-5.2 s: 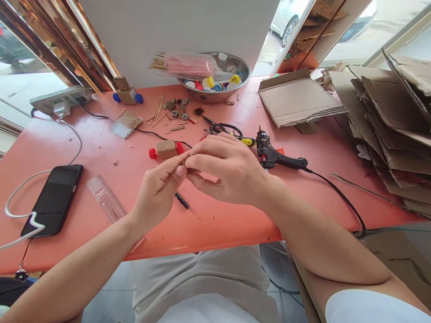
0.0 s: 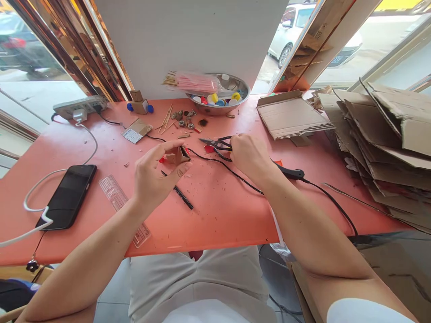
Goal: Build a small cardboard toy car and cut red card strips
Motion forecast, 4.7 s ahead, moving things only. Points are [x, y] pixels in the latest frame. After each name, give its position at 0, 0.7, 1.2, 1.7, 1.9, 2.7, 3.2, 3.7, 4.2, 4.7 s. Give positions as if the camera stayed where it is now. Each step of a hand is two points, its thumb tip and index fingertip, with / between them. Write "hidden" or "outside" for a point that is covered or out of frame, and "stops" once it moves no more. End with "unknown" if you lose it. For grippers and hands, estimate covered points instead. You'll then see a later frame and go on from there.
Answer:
small folded cardboard piece: [181, 155] [172, 146] [170, 147] [169, 145] [171, 146] [192, 164] [194, 167] [196, 173] [195, 171] [193, 171]
black-handled scissors: [220, 145] [200, 159] [196, 161] [195, 160] [199, 158] [216, 138] stops
left hand: [191, 160]/[184, 144] [186, 150]/[173, 135] [189, 152]/[171, 135] [189, 153]/[174, 138] [188, 154]/[171, 133] [202, 171]/[198, 156] [208, 175]/[203, 161] [210, 179]/[206, 166] [207, 180]/[202, 170] [210, 179]/[202, 174]
right hand: [227, 150]/[226, 154] [196, 171]/[203, 165] [188, 169]/[205, 163] [194, 165]/[203, 163] [195, 161]/[205, 160] [191, 172]/[188, 165] [190, 172]/[192, 171] [193, 172]/[196, 174] [197, 168]/[195, 171] [199, 168]/[197, 176]

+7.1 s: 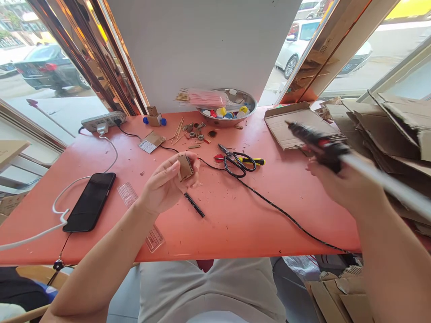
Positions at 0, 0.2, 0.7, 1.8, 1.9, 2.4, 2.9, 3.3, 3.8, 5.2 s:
black hot glue gun: [322, 146] [339, 110] [248, 159] [243, 164] [243, 164] [243, 165] [244, 167] [245, 168] stops
left hand: [184, 161]/[194, 160] [188, 166]/[195, 160] [193, 167]/[193, 160] [200, 170]/[194, 162] [200, 171]/[194, 163] [196, 170]/[193, 162] [195, 169]/[191, 161] [193, 168]/[189, 160] [191, 166]/[188, 160] [197, 170]/[193, 164]
right hand: [306, 155]/[306, 149] [281, 147]/[287, 143] [230, 168]/[233, 182] [228, 169]/[235, 184] [227, 168]/[233, 183] [227, 171]/[233, 185] [229, 171]/[237, 187] [232, 175]/[240, 188] stops

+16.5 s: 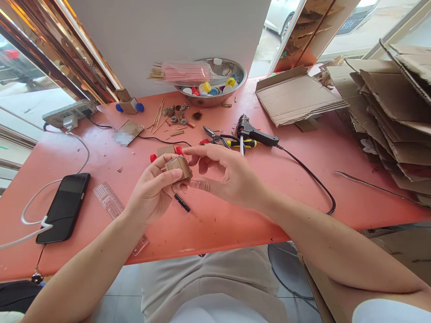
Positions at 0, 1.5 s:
left hand: [192, 172]/[181, 162] [192, 178]/[183, 172]
right hand: [185, 180]/[177, 156] [184, 175]/[185, 174]

